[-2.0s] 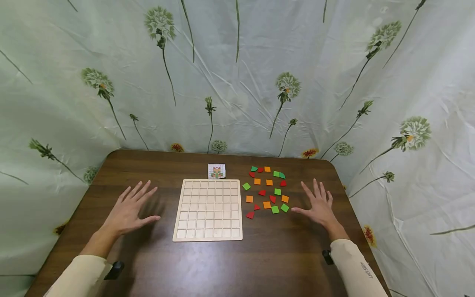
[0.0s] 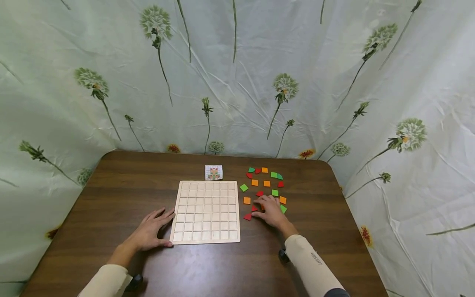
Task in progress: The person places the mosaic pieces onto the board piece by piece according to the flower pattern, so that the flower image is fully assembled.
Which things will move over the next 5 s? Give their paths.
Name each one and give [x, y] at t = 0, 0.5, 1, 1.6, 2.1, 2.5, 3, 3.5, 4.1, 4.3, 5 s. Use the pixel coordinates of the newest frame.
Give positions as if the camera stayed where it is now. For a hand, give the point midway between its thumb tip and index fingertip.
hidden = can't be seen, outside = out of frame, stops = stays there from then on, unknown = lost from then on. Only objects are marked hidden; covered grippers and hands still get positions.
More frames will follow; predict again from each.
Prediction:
small red triangle tile: [255, 210] [255, 210] [255, 210] [255, 209] [255, 207] [254, 206] [253, 206] [253, 205] [246, 198] [240, 196] [219, 189]
right hand: [250, 210] [250, 209] [250, 209] [250, 209] [250, 209] [249, 209] [249, 209] [248, 208] [244, 201] [237, 199] [218, 191]

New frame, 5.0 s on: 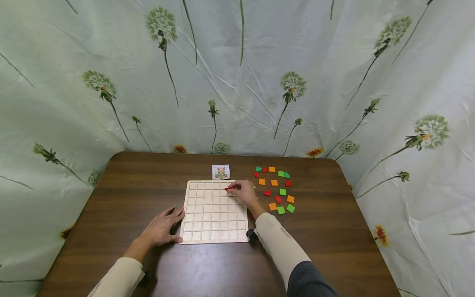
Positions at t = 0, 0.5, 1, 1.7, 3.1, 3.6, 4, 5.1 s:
small red triangle tile: [227, 190] [218, 190] stops
right hand: [225, 191] [216, 192] [214, 193] [213, 193] [213, 193] [213, 193] [213, 193] [255, 190]

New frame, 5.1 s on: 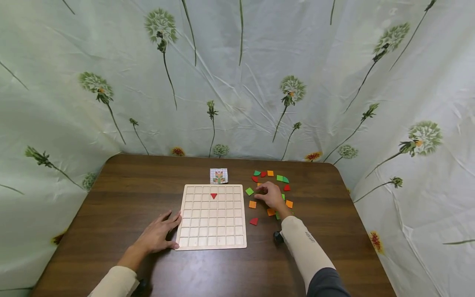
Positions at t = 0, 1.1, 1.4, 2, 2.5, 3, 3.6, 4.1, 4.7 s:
red quarter-circle tile: hidden [266, 197] [265, 197] [266, 198] [264, 197] [254, 195] [234, 191] [219, 191] [208, 194]
right hand: [253, 195] [264, 199] [264, 200] [264, 201] [261, 198] [252, 197] [231, 192] [217, 193] [206, 195]

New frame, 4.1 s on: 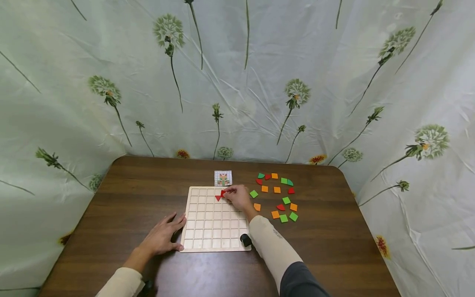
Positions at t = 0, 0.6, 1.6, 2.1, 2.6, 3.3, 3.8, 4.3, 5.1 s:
red quarter-circle tile: [223, 193] [212, 196] [209, 199] stops
right hand: [221, 195] [211, 197] [207, 200] [206, 200] [212, 198] [248, 196] [258, 210] [254, 225] [256, 227]

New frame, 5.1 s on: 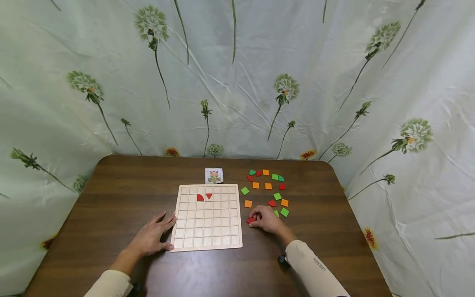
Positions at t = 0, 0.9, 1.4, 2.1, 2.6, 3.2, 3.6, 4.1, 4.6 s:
red quarter-circle tile: [251, 220] [249, 214] [243, 205] [226, 196] [219, 195] stops
right hand: [247, 224] [244, 217] [240, 206] [224, 195] [217, 194] stops

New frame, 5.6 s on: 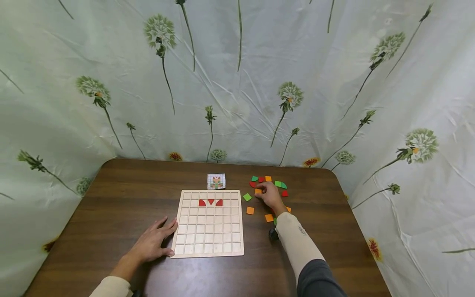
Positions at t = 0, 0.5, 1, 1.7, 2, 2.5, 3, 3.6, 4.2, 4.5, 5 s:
orange square tile: [258, 191] [258, 192] [258, 193] [257, 194] [253, 194] [238, 197] [223, 204] [212, 209] [209, 211] stops
right hand: [254, 192] [255, 194] [254, 195] [254, 194] [249, 194] [236, 198] [221, 204] [210, 208] [207, 210] stops

